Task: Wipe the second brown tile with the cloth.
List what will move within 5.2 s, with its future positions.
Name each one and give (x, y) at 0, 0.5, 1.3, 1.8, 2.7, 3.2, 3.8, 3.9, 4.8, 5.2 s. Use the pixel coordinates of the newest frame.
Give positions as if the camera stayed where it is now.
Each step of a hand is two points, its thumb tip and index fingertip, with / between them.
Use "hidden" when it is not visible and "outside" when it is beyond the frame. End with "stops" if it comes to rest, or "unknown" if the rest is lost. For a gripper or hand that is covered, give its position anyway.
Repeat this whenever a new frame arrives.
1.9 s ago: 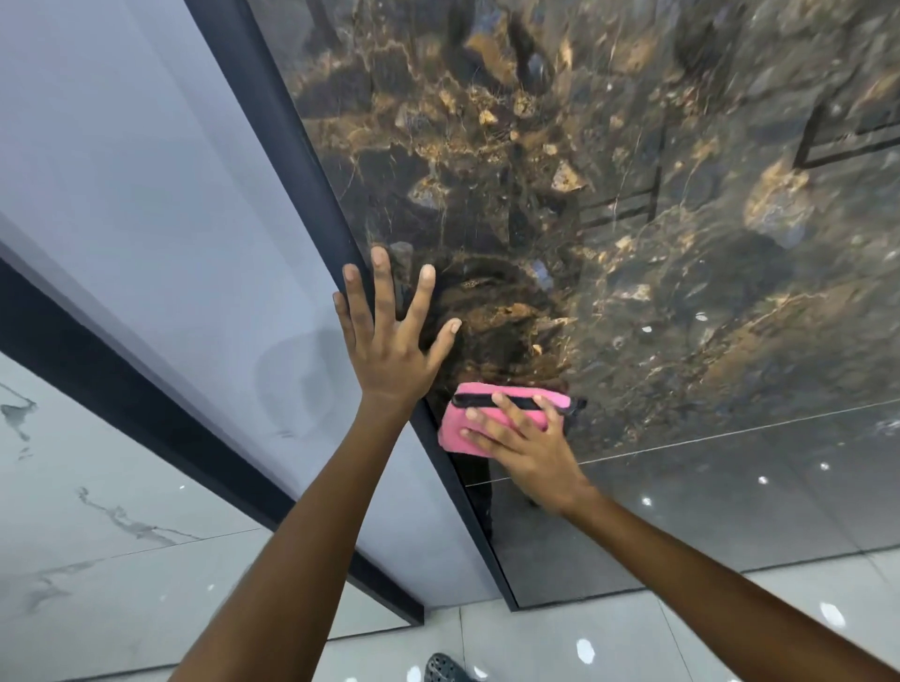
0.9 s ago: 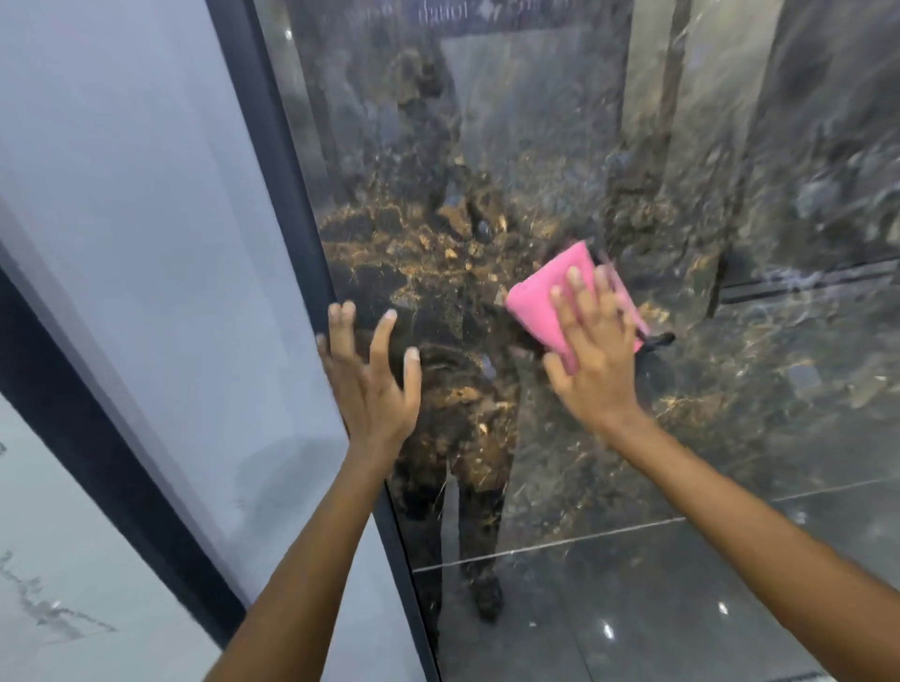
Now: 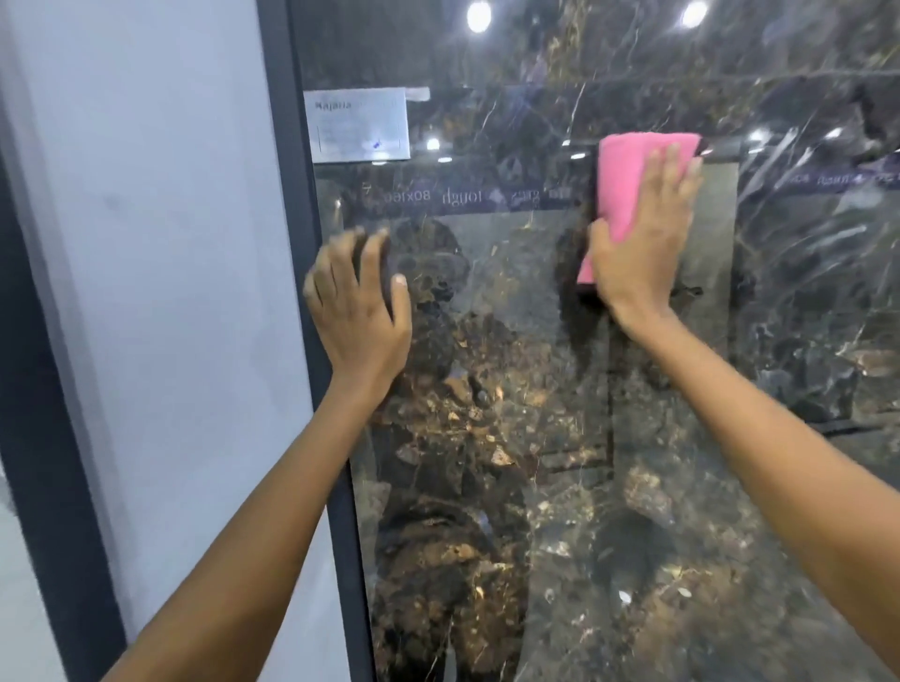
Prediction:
pink cloth with black trim: (637, 205) (637, 128) (609, 213) (679, 140) (592, 449) (599, 577) (636, 511) (657, 385) (567, 613) (612, 630)
left hand: (393, 262)/(376, 221) (398, 202)/(381, 140) (459, 210)/(441, 162) (476, 237)/(454, 183) (500, 339)/(477, 295) (503, 407)/(491, 361) (500, 405)/(482, 363) (497, 408)/(479, 366) (450, 516)/(428, 474) (456, 517)/(429, 476)
right hand: (578, 250)/(619, 172) (616, 153)/(662, 75) (607, 256)/(596, 178) (656, 173)/(672, 94) (603, 478)/(554, 448) (612, 570)/(563, 562) (627, 503)/(604, 468) (646, 414)/(643, 366) (573, 589)/(525, 583) (624, 634)/(579, 618)

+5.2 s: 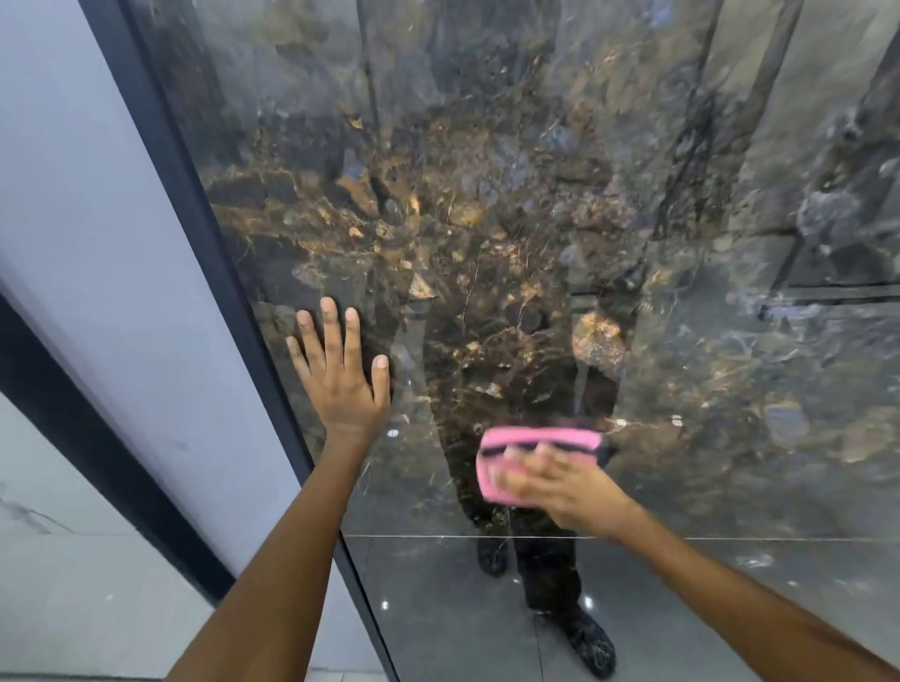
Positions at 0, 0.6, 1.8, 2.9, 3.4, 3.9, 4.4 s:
pink cloth with black trim: (537, 463) (494, 494) (566, 465) (593, 203) (600, 150) outside outside
left hand: (374, 348)/(339, 303) (372, 348)/(340, 302) (429, 435)/(410, 399) outside outside outside outside
right hand: (552, 466)/(503, 450) (512, 483)/(464, 488) (569, 483)/(526, 470) (602, 238)/(539, 203) (593, 228)/(542, 147) (719, 81)/outside outside

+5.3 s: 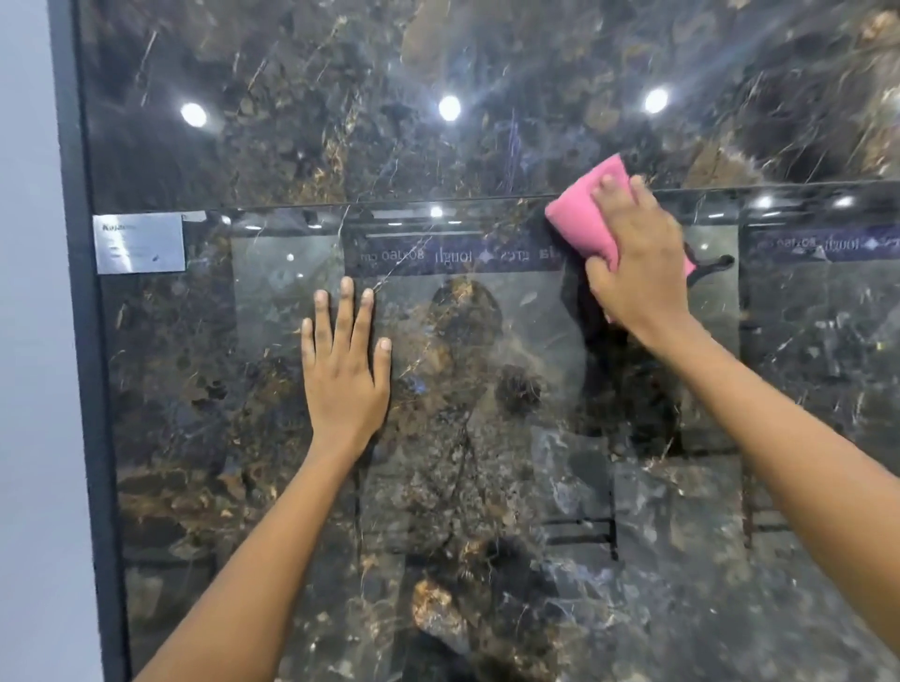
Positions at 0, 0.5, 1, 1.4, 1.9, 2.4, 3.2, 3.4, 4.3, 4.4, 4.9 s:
pink cloth with black trim: (609, 228) (618, 247) (515, 259) (533, 336) (537, 537) (519, 666) (526, 540) outside outside outside outside
left hand: (380, 336)/(359, 289) (379, 335)/(358, 288) (389, 342)/(363, 291) (391, 340)/(366, 289) (387, 497)/(375, 450) (388, 497)/(375, 452) (378, 643)/(362, 594) (386, 645)/(373, 596) (393, 649)/(378, 602) (394, 652)/(377, 604) (407, 659)/(382, 606)
right hand: (602, 262)/(595, 198) (575, 303)/(583, 225) (519, 300)/(505, 230) (544, 369)/(508, 315) (552, 526)/(503, 487) outside (518, 557)/(505, 512) outside outside outside outside

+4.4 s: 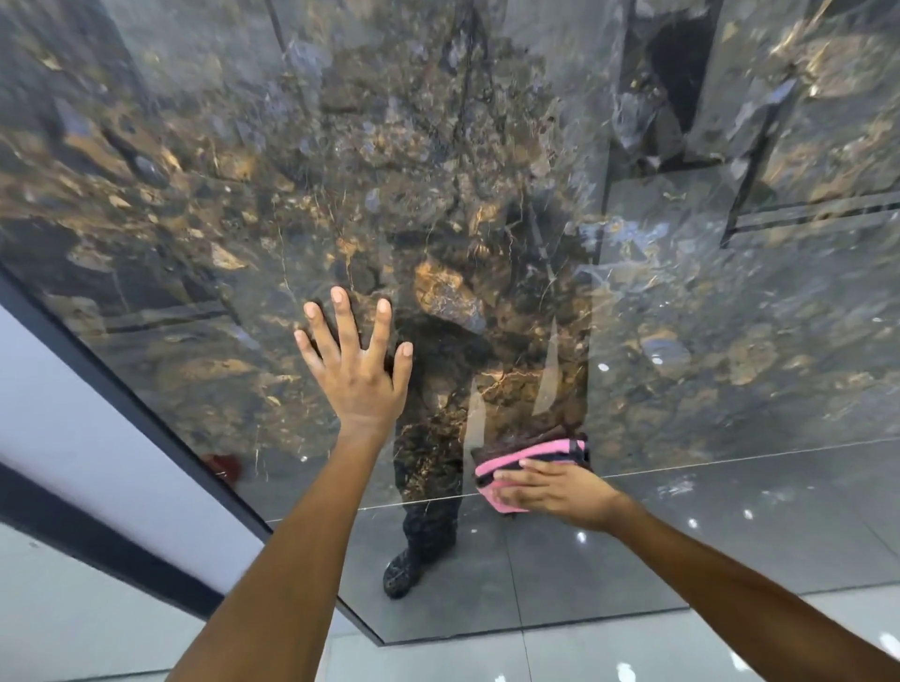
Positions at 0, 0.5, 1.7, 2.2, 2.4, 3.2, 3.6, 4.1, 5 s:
pink cloth with black trim: (527, 472) (509, 485) (617, 375) (673, 222) outside outside outside (663, 139) (689, 84)
left hand: (402, 339)/(372, 295) (418, 343)/(379, 296) (442, 273)/(419, 222) (500, 182)/(472, 111) (489, 13)/outside outside outside outside (525, 38)/outside
right hand: (550, 477)/(494, 468) (533, 483)/(484, 482) (627, 375)/(574, 358) (662, 258)/(624, 200) outside outside outside (699, 125)/(616, 102) (681, 127)/(635, 43)

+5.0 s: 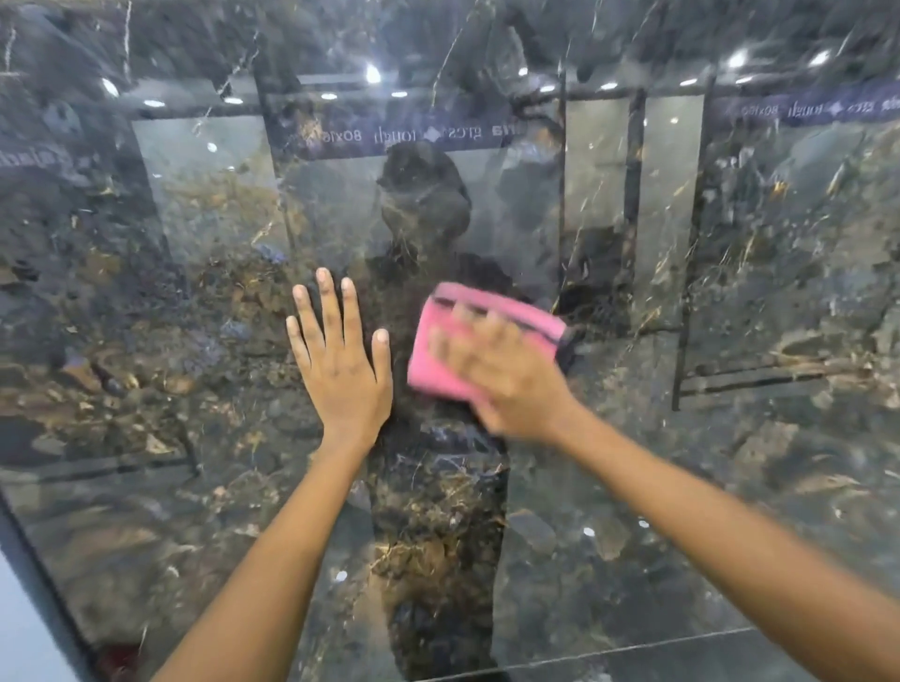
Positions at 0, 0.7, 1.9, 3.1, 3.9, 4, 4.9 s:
pink cloth with black trim: (482, 346) (535, 551) (537, 519) (544, 559) (511, 657) (551, 635) (681, 225)
left hand: (376, 321)/(338, 278) (399, 503)/(380, 465) (418, 530)/(391, 494) (422, 567)/(396, 533) (421, 574)/(397, 543) (420, 570)/(395, 538) (447, 368)/(420, 328)
right hand: (487, 367)/(442, 326) (538, 547)/(504, 539) (543, 516)/(503, 495) (545, 588)/(496, 561) (531, 664)/(487, 668) (561, 644)/(518, 648) (660, 274)/(671, 199)

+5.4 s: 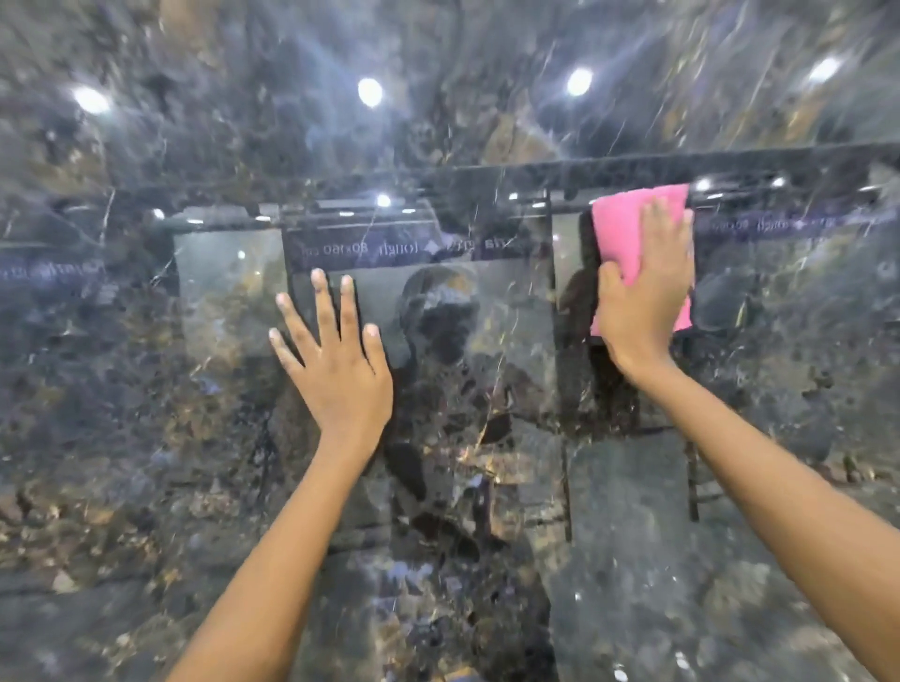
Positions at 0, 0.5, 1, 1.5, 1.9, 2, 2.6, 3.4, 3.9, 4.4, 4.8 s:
pink cloth with black trim: (640, 259) (650, 192) (661, 196) (586, 353) (544, 578) (585, 462) (611, 440) outside outside outside outside
left hand: (362, 323)/(334, 278) (365, 330)/(334, 281) (364, 334)/(335, 287) (403, 433)/(371, 389) (429, 503)/(399, 456) (430, 514)/(401, 467) (434, 543)/(405, 497) (457, 665)/(430, 614) (448, 671)/(432, 617) (452, 670)/(436, 624) (480, 635)/(436, 598)
right hand: (613, 278)/(651, 211) (613, 206)/(645, 129) (647, 211)/(665, 138) (604, 376)/(581, 318) (558, 576)/(505, 546) (587, 493)/(554, 445) (602, 469)/(602, 404) outside outside outside outside

